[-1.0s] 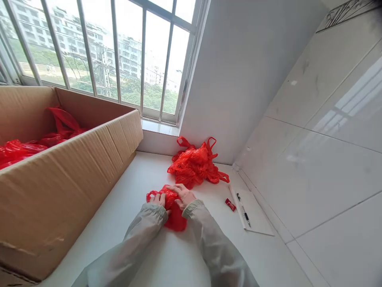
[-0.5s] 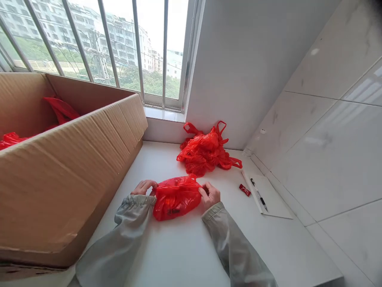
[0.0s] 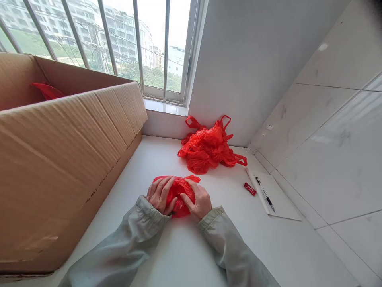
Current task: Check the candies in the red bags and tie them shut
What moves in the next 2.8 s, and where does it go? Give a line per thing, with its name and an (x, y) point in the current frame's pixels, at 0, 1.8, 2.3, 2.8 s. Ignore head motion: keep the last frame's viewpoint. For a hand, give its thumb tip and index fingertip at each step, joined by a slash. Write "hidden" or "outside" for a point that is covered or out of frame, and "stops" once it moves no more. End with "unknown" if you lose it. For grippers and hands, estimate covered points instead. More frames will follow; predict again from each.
red plastic bag of candies: (178, 196) (182, 201) (189, 205) (174, 231)
right hand: (184, 195)/(184, 183) (226, 181)/(226, 181) (237, 182)/(240, 176) (190, 207)/(180, 208)

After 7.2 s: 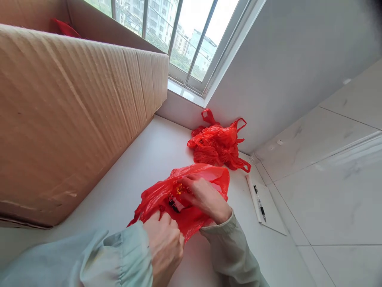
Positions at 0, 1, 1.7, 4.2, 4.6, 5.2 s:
red plastic bag of candies: (182, 201) (187, 202) (191, 203) (186, 205) (184, 201) (185, 199)
red snack packet with gold print: (178, 191) (196, 187) (201, 167) hidden (177, 201) (177, 201)
dark red patterned candy: hidden hidden hidden (190, 189) (194, 178) (189, 176)
left hand: (170, 238)/(171, 245) (180, 202)/(183, 181) (209, 179)/(201, 180) (175, 193)/(174, 202) unknown
right hand: (180, 196)/(175, 189) (202, 185)/(196, 183) (210, 177)/(212, 184) (195, 194)/(196, 191) (202, 185)/(203, 181) (213, 179)/(212, 182)

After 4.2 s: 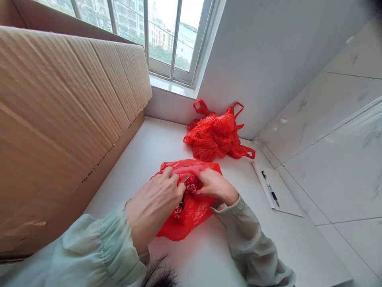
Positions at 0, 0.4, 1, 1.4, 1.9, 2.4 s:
dark red patterned candy: (192, 187) (193, 176) (187, 175) (190, 173) stops
right hand: (198, 192)/(198, 189) (203, 182)/(203, 178) (214, 173)/(214, 176) (199, 175)/(198, 175) (200, 161)/(203, 171) (203, 182)/(206, 182)

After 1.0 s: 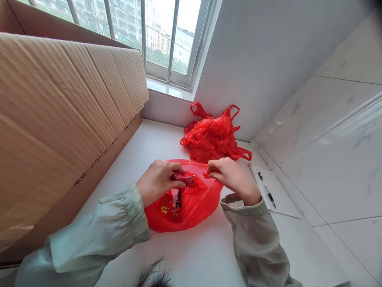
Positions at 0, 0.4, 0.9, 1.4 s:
left hand: (188, 184)/(186, 179) (191, 182)/(188, 183) (197, 178)/(191, 179) (197, 179)/(193, 175)
right hand: (210, 176)/(210, 179) (194, 177)/(194, 177) (196, 163)/(199, 174) (198, 184)/(201, 185)

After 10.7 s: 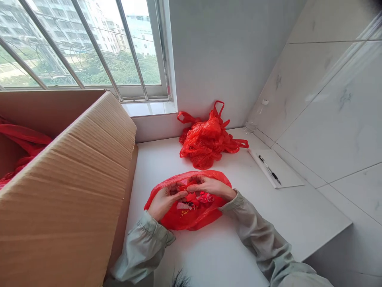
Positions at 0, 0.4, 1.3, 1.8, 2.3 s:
red plastic bag of candies: (188, 205) (188, 205) (189, 205) (194, 202) (195, 201)
small red candy with gold lettering: (182, 186) (187, 185) (192, 199) stops
left hand: (192, 190)/(187, 189) (193, 186)/(189, 193) (165, 210)/(172, 220) (157, 218)/(167, 217) (159, 206)/(166, 203)

